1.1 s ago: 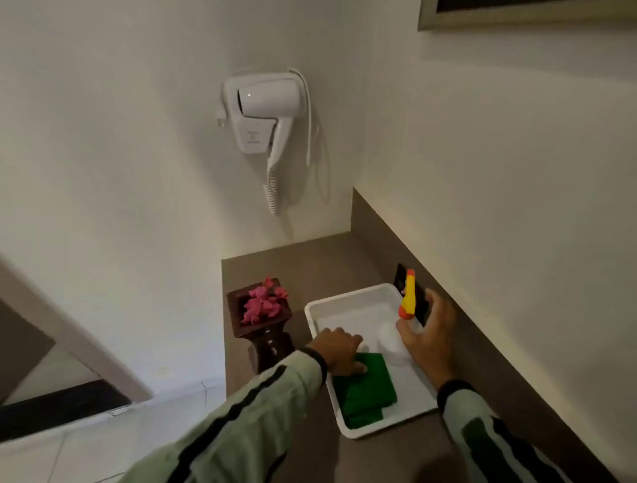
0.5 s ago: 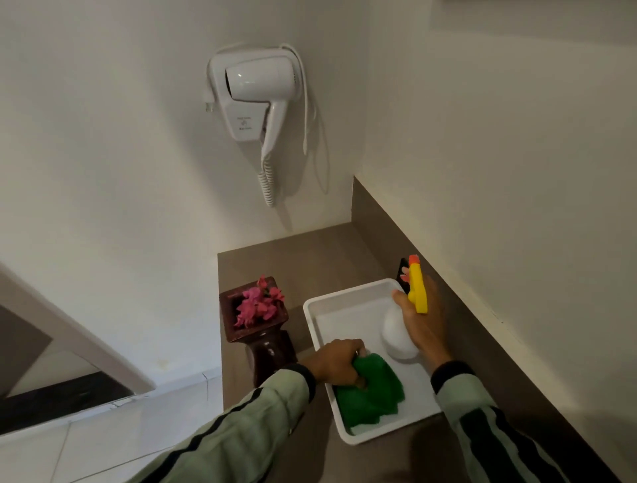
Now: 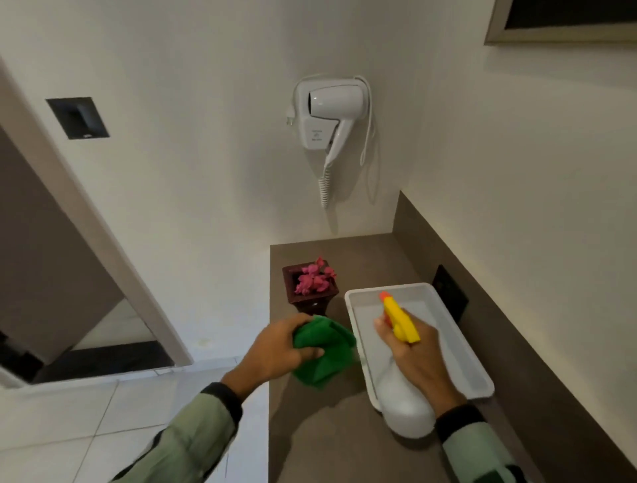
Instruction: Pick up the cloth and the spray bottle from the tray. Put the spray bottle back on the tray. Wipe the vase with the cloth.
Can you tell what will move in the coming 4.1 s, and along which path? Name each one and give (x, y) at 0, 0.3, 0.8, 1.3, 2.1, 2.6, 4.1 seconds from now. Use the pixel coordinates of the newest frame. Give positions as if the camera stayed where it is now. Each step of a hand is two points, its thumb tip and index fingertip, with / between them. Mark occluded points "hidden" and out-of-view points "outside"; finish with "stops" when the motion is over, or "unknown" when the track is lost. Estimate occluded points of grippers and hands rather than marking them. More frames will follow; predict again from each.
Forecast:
green cloth: (324, 351) (267, 375) (274, 369) (297, 370) (340, 360) (328, 332) (322, 316)
white spray bottle with yellow nozzle: (404, 383) (364, 429) (389, 380) (431, 326) stops
left hand: (323, 352)/(322, 326) (263, 374)/(259, 345) (272, 364)/(272, 334) (295, 361)/(297, 345) (312, 316)/(316, 301) (305, 296)/(294, 257) (302, 294)/(292, 256)
right hand: (378, 321)/(383, 317) (333, 355)/(340, 367) (382, 316)/(382, 316) (427, 303)/(437, 307) (335, 358)/(338, 345) (307, 336)/(341, 324) (306, 328)/(340, 313)

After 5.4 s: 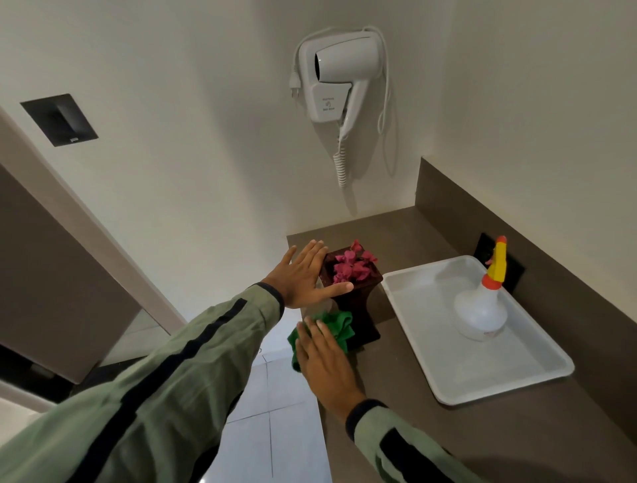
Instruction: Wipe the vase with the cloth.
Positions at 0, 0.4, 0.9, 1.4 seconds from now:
green cloth: (326, 334) (317, 357) (351, 343) (424, 361)
left hand: (347, 286)/(326, 245) (346, 287)/(324, 246) (347, 287)/(325, 243) (393, 351)/(368, 337)
right hand: (306, 368)/(303, 334) (321, 362)/(319, 356) (347, 350)/(358, 335) (432, 340)/(431, 337)

